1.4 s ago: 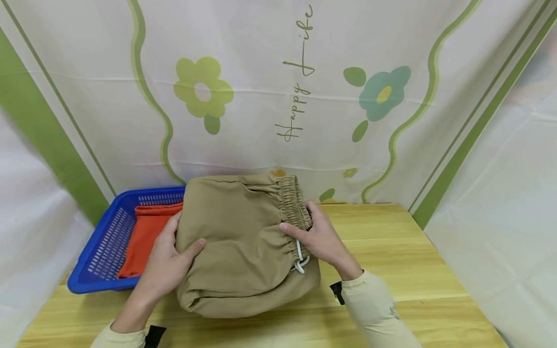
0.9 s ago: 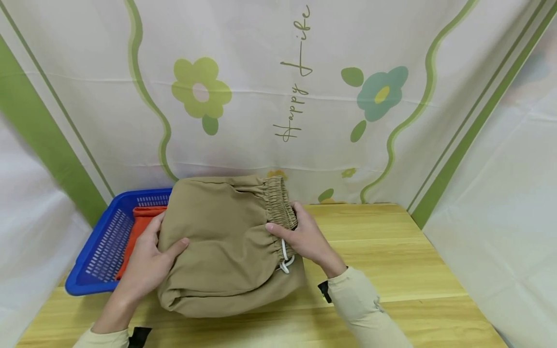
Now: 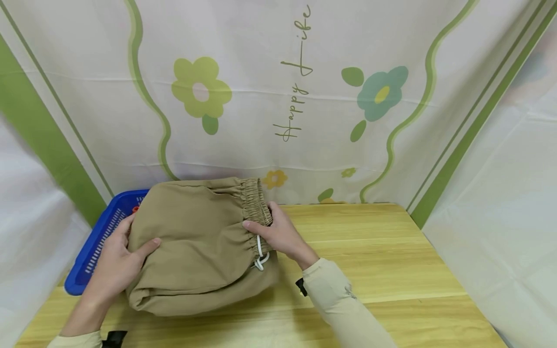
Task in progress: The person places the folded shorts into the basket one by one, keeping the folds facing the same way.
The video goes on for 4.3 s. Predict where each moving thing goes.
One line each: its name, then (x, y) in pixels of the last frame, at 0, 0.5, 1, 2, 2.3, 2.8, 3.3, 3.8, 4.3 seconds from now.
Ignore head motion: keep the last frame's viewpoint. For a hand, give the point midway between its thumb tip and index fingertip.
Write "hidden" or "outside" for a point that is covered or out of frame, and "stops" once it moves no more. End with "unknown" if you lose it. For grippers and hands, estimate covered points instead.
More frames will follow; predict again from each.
folded khaki drawstring shorts: (203, 246) (188, 246) (182, 245) (185, 246) (188, 236) stops
blue plastic basket: (149, 242) (149, 242) (149, 242) (187, 241) stops
left hand: (147, 223) (132, 224) (125, 224) (133, 224) (131, 217) (137, 220) (133, 224) (140, 232) (144, 235)
right hand: (249, 217) (237, 219) (229, 216) (237, 215) (239, 203) (236, 201) (235, 208) (238, 211) (231, 218)

